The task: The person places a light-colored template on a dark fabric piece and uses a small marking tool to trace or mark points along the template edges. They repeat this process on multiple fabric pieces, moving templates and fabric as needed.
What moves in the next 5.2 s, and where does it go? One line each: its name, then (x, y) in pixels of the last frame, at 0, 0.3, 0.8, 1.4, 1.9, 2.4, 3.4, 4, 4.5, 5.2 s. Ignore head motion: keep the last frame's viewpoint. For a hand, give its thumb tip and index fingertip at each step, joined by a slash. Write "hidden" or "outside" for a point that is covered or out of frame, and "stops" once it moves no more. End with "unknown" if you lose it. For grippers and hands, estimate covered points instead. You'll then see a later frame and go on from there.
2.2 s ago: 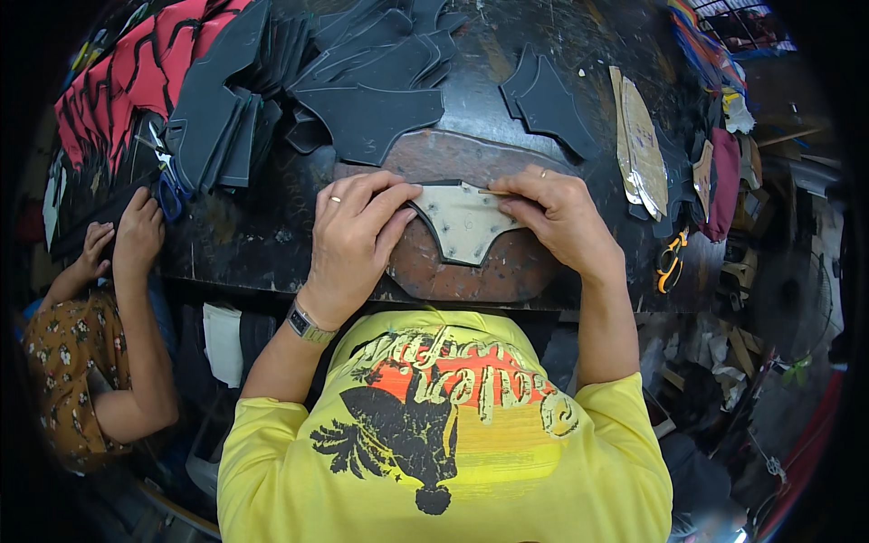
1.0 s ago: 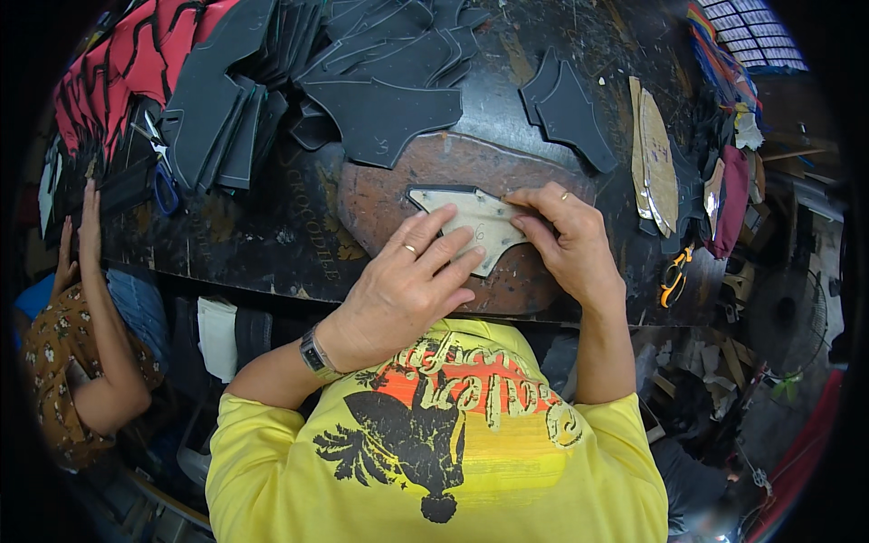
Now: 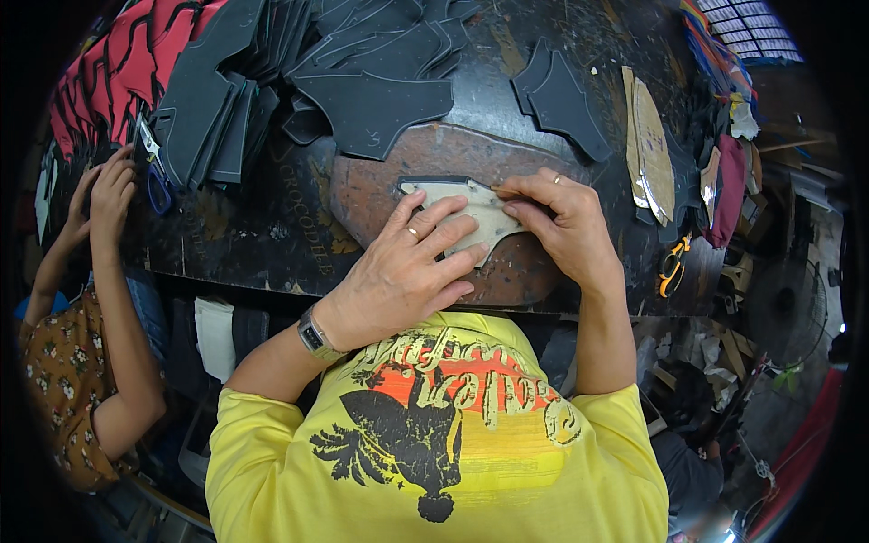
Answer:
thin brown marking tool: (504, 193) (539, 199) (543, 197) (584, 210) (572, 203) (581, 215) (575, 222) (522, 255) (553, 208) (534, 200)
dark fabric piece: (452, 179) (457, 180) (466, 179) (476, 183) stops
left hand: (464, 287)/(478, 254) (463, 282)/(479, 249) (456, 262)/(479, 232) (455, 258)/(482, 217) stops
right hand: (509, 209)/(504, 187) (531, 210)/(530, 189) (541, 200)/(538, 186) (563, 209)/(563, 194) (551, 201)/(554, 192) (555, 213)/(556, 202) (538, 224)/(538, 213) (506, 252)/(500, 249) (528, 207)/(525, 201) (510, 199)/(508, 190)

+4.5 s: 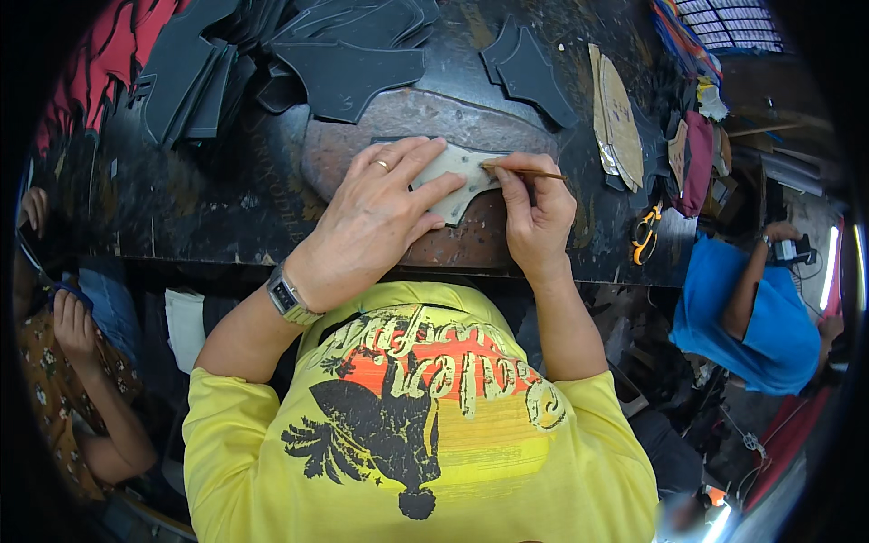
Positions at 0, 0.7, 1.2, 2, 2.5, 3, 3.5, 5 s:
light-colored perforated template: (462, 174) (462, 174) (462, 174) (462, 174) (462, 174) (462, 174) (462, 174) (472, 153)
thin brown marking tool: (524, 171) (504, 163) (473, 144) (473, 189) (459, 182) (452, 146) (499, 108) (540, 169)
dark fabric piece: (456, 145) (456, 145) (456, 145) (456, 145) (456, 145) (456, 145) (456, 145) (414, 141)
right hand: (499, 171)/(495, 165) (481, 164)/(479, 154) (461, 144)/(459, 137) (449, 199)/(439, 196) (440, 185)/(432, 179) (428, 154)/(422, 147) (466, 121)/(448, 119) (525, 173)/(528, 155)

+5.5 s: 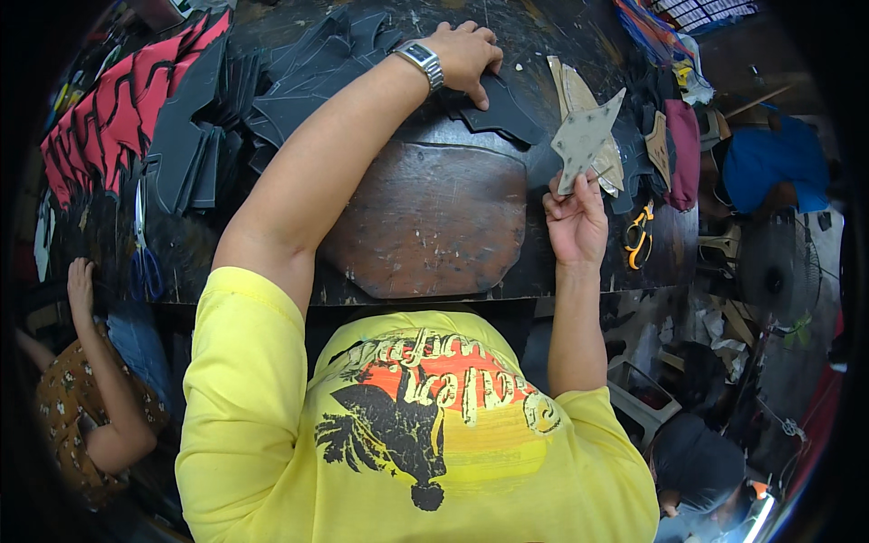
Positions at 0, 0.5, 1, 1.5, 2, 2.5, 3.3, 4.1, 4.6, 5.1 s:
light-colored perforated template: (581, 138) (581, 123) (584, 141) (435, 230) (429, 234) (443, 237) (435, 232) stops
thin brown marking tool: (587, 181) (597, 176) (615, 184) (500, 211) (486, 208) (499, 211) (492, 213) (500, 215) (497, 216) (489, 212)
dark fabric piece: (500, 110) (508, 102) (525, 102) (393, 222) (407, 193) (419, 201) stops
left hand: (478, 99)/(491, 68) (487, 94)/(497, 68) (502, 72)/(497, 66) (374, 232)/(369, 208) (396, 268)/(397, 257) (405, 274)/(407, 262) (391, 264)/(400, 228) (414, 275)/(427, 231) (406, 274)/(424, 229) (403, 277)/(435, 243)
right hand: (579, 179)/(582, 167) (595, 170)/(596, 157) (601, 180)/(606, 167) (488, 218)/(481, 201) (479, 220)/(474, 203) (492, 225)/(488, 206) (486, 226)/(481, 207) (492, 226)/(493, 210) (496, 228)/(500, 215) (496, 228)/(497, 217)

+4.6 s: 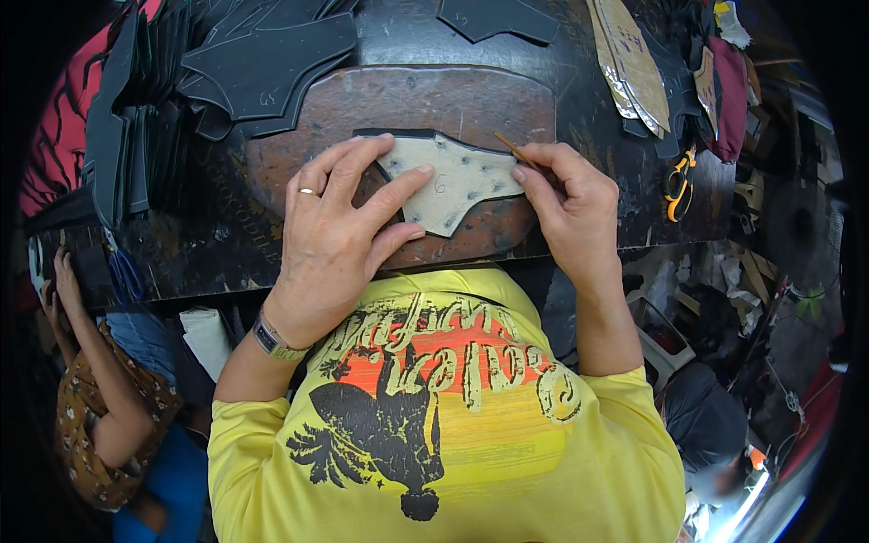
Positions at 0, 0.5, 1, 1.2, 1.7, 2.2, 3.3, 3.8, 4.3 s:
thin brown marking tool: (517, 153) (508, 149) (602, 164) (577, 167) (579, 168) (560, 176) (469, 236) (522, 175) (533, 139)
left hand: (406, 232)/(424, 176) (402, 235)/(439, 193) (404, 230)/(438, 190) stops
right hand: (517, 169)/(522, 152) (516, 169)/(518, 156) (574, 163)/(558, 150) (548, 168)/(540, 149) (545, 169)/(539, 161) (533, 179)/(524, 173) (463, 236)/(453, 231) (500, 168)/(492, 156) (484, 152)/(471, 141)

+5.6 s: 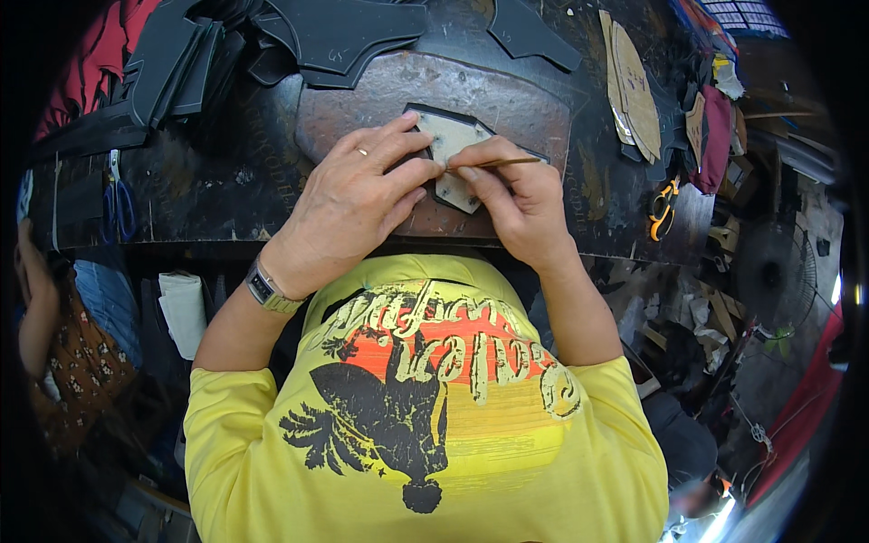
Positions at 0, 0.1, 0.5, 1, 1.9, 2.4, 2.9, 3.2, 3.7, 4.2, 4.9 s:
light-colored perforated template: (456, 149) (456, 149) (456, 149) (456, 149) (469, 166) (526, 128) (548, 110) (567, 108) (464, 161) (452, 157) (459, 156)
thin brown marking tool: (497, 163) (484, 173) (497, 153) (476, 117) (522, 161) (565, 157) (599, 154) (615, 145) (525, 150) (479, 131) (491, 132)
dark fabric piece: (456, 115) (456, 115) (456, 115) (456, 115) (473, 131) (445, 120) (360, 35) stops
dark fabric piece: (527, 34) (527, 34) (527, 34) (527, 34) (527, 34) (527, 34) (517, 36) (533, 44) (451, 117) (435, 113) (436, 117)
left hand: (412, 193)/(431, 166) (412, 194)/(430, 167) (412, 192)/(430, 168) (414, 193)/(428, 169) (451, 176)/(449, 124) (382, 81)/(403, 63) (498, 5)/outside outside (393, 125)/(395, 103) (385, 134)/(401, 104) (441, 225)/(460, 175)
right hand: (465, 175)/(454, 160) (463, 175)/(450, 164) (472, 157)/(457, 148) (448, 127)/(440, 113) (502, 185)/(518, 144) (555, 153)/(565, 150) (571, 140)/(580, 136) (591, 142)/(599, 139) (519, 158)/(517, 140) (492, 146)/(490, 125) (496, 150)/(493, 128)

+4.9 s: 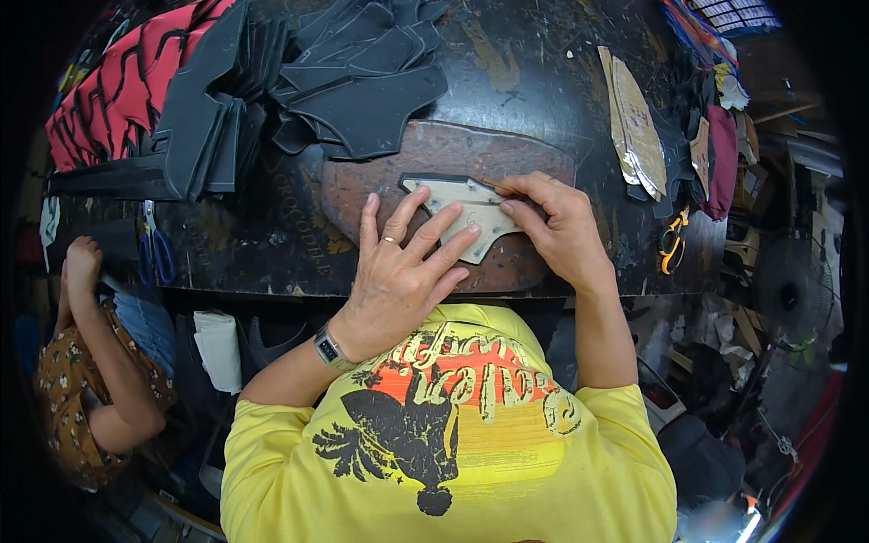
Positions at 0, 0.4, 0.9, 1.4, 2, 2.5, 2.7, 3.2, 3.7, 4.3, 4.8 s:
thin brown marking tool: (500, 189) (493, 189) (508, 199) (530, 188) (526, 179) (576, 151) (518, 173) (509, 178) (549, 165) (580, 199) (562, 221)
left hand: (458, 277)/(473, 232) (457, 279)/(478, 236) (457, 275)/(477, 234) (452, 262)/(475, 232) (452, 263)/(478, 228) (466, 288)/(490, 234) (467, 289)/(489, 237) (471, 290)/(487, 236) (472, 280)/(487, 232) (447, 254)/(469, 215) (447, 253)/(469, 213)
right hand: (506, 206)/(502, 185) (506, 206)/(502, 184) (514, 210)/(513, 188) (521, 209)/(526, 194) (520, 202)/(524, 189) (552, 168)/(545, 163) (514, 172)/(504, 161) (494, 183)/(481, 170) (527, 172)/(524, 155) (558, 201)/(556, 190) (550, 218)/(545, 207)

